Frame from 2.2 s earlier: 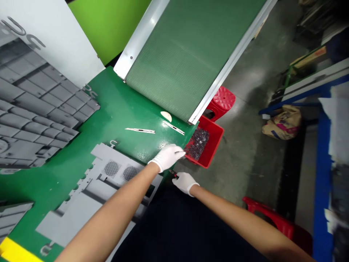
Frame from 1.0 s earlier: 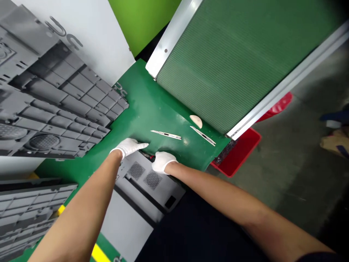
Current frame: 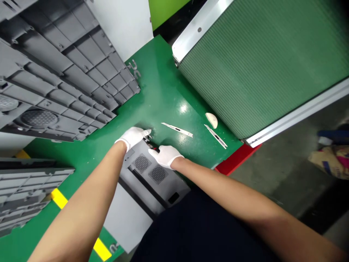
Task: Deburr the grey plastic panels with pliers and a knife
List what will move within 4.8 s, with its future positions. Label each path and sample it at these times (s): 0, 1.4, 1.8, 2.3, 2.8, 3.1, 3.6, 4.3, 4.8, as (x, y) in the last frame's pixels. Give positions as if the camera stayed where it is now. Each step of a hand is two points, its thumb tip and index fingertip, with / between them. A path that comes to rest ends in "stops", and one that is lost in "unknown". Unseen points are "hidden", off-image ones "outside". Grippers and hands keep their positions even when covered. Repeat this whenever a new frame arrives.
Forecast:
grey plastic panel: (139, 195) (135, 198) (135, 197) (135, 198) (135, 197) (135, 196) (134, 196) (135, 201) (136, 207)
red and black cutting pliers: (153, 146) hidden (154, 146) (154, 146) (157, 148) (155, 147) (160, 148) (183, 167) (189, 175)
left hand: (152, 132)/(145, 139) (155, 138)/(149, 140) (154, 133)/(148, 138) (153, 137)/(149, 139) (157, 139)/(150, 139) (153, 133)/(147, 137) (150, 132)/(147, 133) (155, 140)/(154, 141) (161, 144)/(162, 143)

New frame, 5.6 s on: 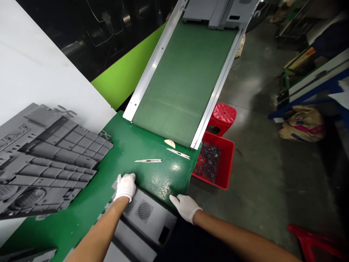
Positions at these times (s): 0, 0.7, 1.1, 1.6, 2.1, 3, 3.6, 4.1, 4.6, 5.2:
grey plastic panel: (131, 233) (128, 238) (127, 242) (127, 235) (126, 236) (131, 215) hidden hidden (124, 241) (126, 238)
red and black cutting pliers: (173, 196) (169, 197) (136, 182) (134, 182) (135, 181) (180, 189) (194, 195) (188, 196) (185, 205) (168, 193)
left hand: (131, 181)/(136, 182) (128, 176)/(130, 177) (132, 175)/(132, 176) (131, 169)/(132, 171) (132, 173)/(134, 172) (178, 172)/(180, 169) unknown
right hand: (172, 195)/(177, 205) (167, 196)/(173, 205) (133, 185)/(144, 187) (131, 185)/(142, 187) (131, 184)/(143, 186) (180, 189)/(184, 202) (198, 197)/(197, 210) (190, 197)/(192, 210) (185, 206)/(192, 211) (166, 199)/(174, 198)

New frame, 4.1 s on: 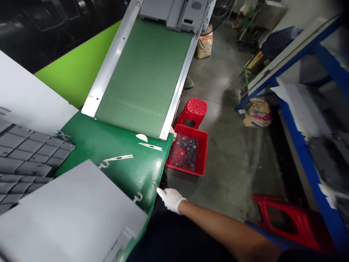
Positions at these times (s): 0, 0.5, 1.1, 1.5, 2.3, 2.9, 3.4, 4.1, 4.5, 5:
grey plastic panel: hidden (84, 250) (81, 245) (81, 242) (73, 246) (77, 245) (77, 246) (76, 248) stops
red and black cutting pliers: (158, 188) (156, 197) (138, 189) (139, 193) (141, 194) (139, 191) (139, 191) (138, 191) (136, 191) (136, 189)
right hand: (159, 188)/(162, 200) (154, 198)/(163, 201) (134, 195)/(146, 193) (135, 197)/(147, 194) (138, 196)/(150, 199) (136, 196)/(148, 194) (135, 196)/(146, 194) (134, 196)/(146, 193) (132, 196)/(144, 194) (130, 195)/(145, 194)

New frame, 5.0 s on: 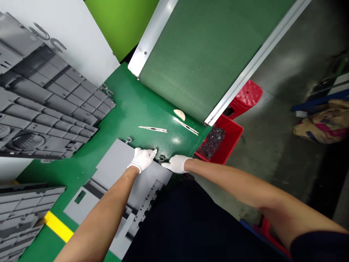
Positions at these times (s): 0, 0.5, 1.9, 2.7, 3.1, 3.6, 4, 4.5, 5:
red and black cutting pliers: (165, 162) (164, 164) (133, 147) (130, 148) (131, 148) (130, 148) (129, 148) (126, 148) (136, 145)
left hand: (157, 150)/(152, 160) (157, 150)/(151, 160) (126, 133)/(124, 144) (126, 135)/(122, 146) (131, 138)/(126, 146) (131, 138)/(123, 147) (131, 140)/(121, 147) (128, 137)/(122, 147) (126, 140)/(122, 145)
right hand: (161, 166)/(171, 168) (162, 167)/(171, 168) (130, 149)/(141, 155) (127, 151)/(139, 155) (127, 151)/(140, 155) (127, 150)/(139, 155) (125, 150)/(136, 156) (123, 151)/(135, 156) (134, 145)/(146, 153)

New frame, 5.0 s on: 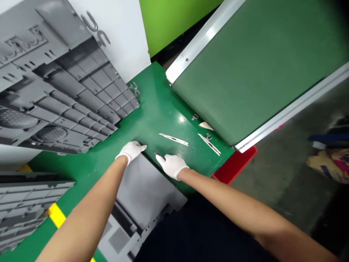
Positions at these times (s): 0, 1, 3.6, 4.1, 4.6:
grey plastic panel: (131, 207) outside outside outside outside
red and black cutting pliers: (159, 156) (181, 183) stops
deburring knife: hidden (158, 156) outside hidden outside

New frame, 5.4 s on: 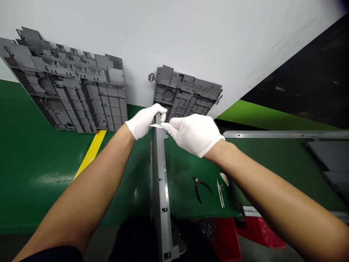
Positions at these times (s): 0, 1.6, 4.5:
deburring knife: (162, 127) (179, 116) (199, 196)
left hand: (166, 110)/(162, 121) (166, 112)/(168, 121) (159, 103)/(160, 100)
right hand: (162, 125)/(174, 130) (185, 113)/(187, 132) (203, 178)/(177, 193)

